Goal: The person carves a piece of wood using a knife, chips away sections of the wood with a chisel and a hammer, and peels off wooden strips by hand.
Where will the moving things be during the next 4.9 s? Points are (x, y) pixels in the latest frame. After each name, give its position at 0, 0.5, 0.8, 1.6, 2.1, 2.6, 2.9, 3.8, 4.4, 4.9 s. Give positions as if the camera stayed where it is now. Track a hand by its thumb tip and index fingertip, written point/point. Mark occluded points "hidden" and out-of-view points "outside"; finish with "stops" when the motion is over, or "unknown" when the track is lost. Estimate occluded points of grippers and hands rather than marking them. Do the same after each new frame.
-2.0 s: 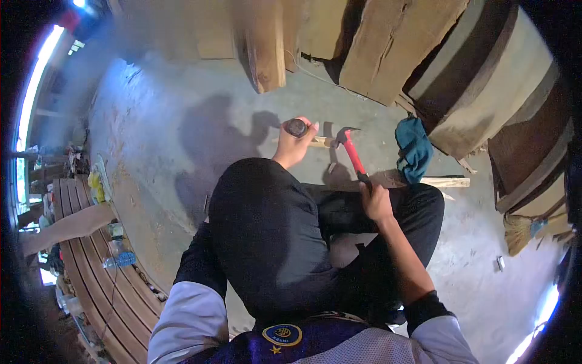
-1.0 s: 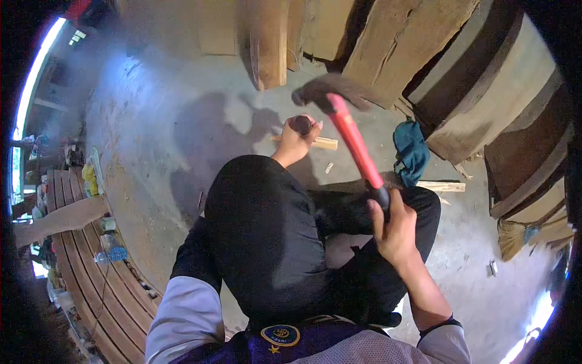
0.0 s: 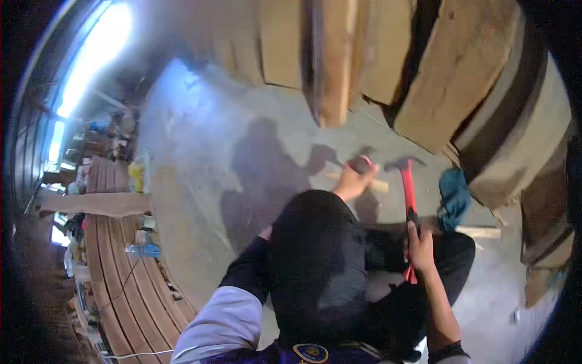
red-handled claw hammer: (410, 207) (401, 217) (400, 217) (394, 218) (386, 226) (458, 260) (509, 282) (451, 297) (452, 289) (472, 286)
wooden-handled chisel: (360, 166) (359, 165) (360, 162) (361, 171) (364, 177) (392, 204) (374, 216) (397, 192) (390, 199) (377, 207)
left hand: (374, 165)/(368, 170) (379, 166)/(369, 171) (379, 166)/(372, 169) (364, 183)/(364, 171) (362, 178)/(361, 168) (388, 201)/(382, 184) (374, 213)/(364, 198) (396, 188)/(389, 176) (389, 198)/(384, 185) (380, 218)/(375, 201)
right hand: (409, 223)/(407, 237) (399, 225)/(398, 236) (398, 226)/(397, 237) (387, 226)/(384, 233) (385, 223)/(380, 229) (452, 262)/(443, 269) (499, 289)/(492, 293) (434, 316)/(437, 317) stops

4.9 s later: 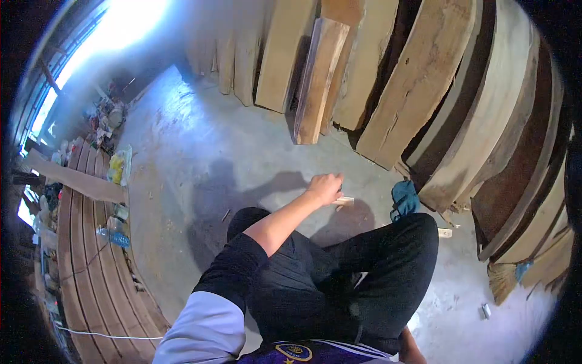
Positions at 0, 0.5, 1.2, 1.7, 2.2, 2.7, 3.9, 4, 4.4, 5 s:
red-handled claw hammer: (429, 268) (450, 255) (354, 211) (355, 210) (355, 212) (367, 204) stops
wooden-handled chisel: (338, 187) (314, 190) (319, 190) (315, 184) (316, 184) (322, 184) stops
left hand: (340, 195)/(337, 183) (322, 189)/(313, 185) (319, 184)/(313, 191) (311, 173)/(310, 187) (322, 181)/(317, 182) (330, 183)/(326, 181) stops
right hand: (394, 306)/(399, 306) (439, 267)/(438, 271) (356, 224)/(358, 230) (355, 219)/(361, 230) (356, 221)/(360, 232) (365, 211)/(363, 222) stops

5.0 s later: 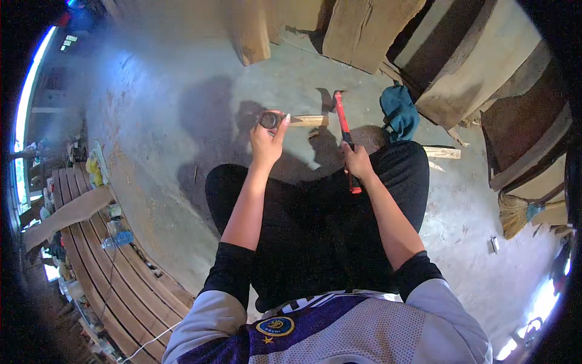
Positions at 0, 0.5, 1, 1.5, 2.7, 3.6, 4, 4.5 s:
red-handled claw hammer: (345, 132) (345, 129) (347, 127) (359, 131) (314, 129) (323, 132) (319, 137) (294, 146)
wooden-handled chisel: (276, 120) (285, 123) (289, 116) (279, 113) (278, 106) (279, 112) stops
left hand: (288, 118)/(281, 116) (300, 123)/(293, 118) (300, 114)/(292, 113) (290, 114)/(285, 115) (288, 107)/(282, 106) (288, 114)/(283, 115) stops
right hand: (343, 143)/(347, 156) (343, 142)/(348, 133) (345, 139)/(349, 149) (364, 171)/(357, 178) (333, 188)/(342, 186) (334, 198)/(340, 202) (333, 193)/(342, 191) (323, 191)/(341, 191)

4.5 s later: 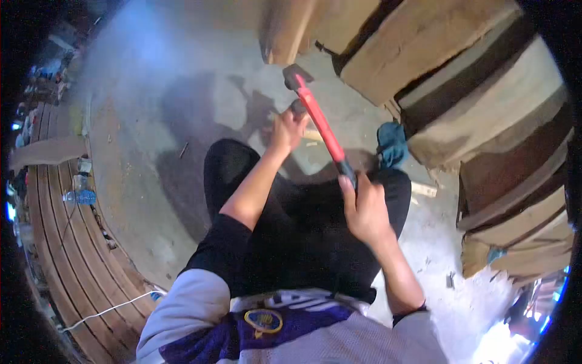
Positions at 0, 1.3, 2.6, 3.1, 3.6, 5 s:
red-handled claw hammer: (326, 136) (323, 138) (327, 151) stops
wooden-handled chisel: (297, 111) (297, 112) (295, 131) (300, 147) (301, 145) (312, 124)
left hand: (311, 114)/(304, 116) (305, 109)/(298, 111) (299, 133)/(291, 126) (302, 157)/(299, 147) (301, 154)/(301, 144) (321, 117)/(317, 122)
right hand: (343, 181)/(355, 186) (340, 172)/(350, 177) (327, 161)/(330, 177) stops

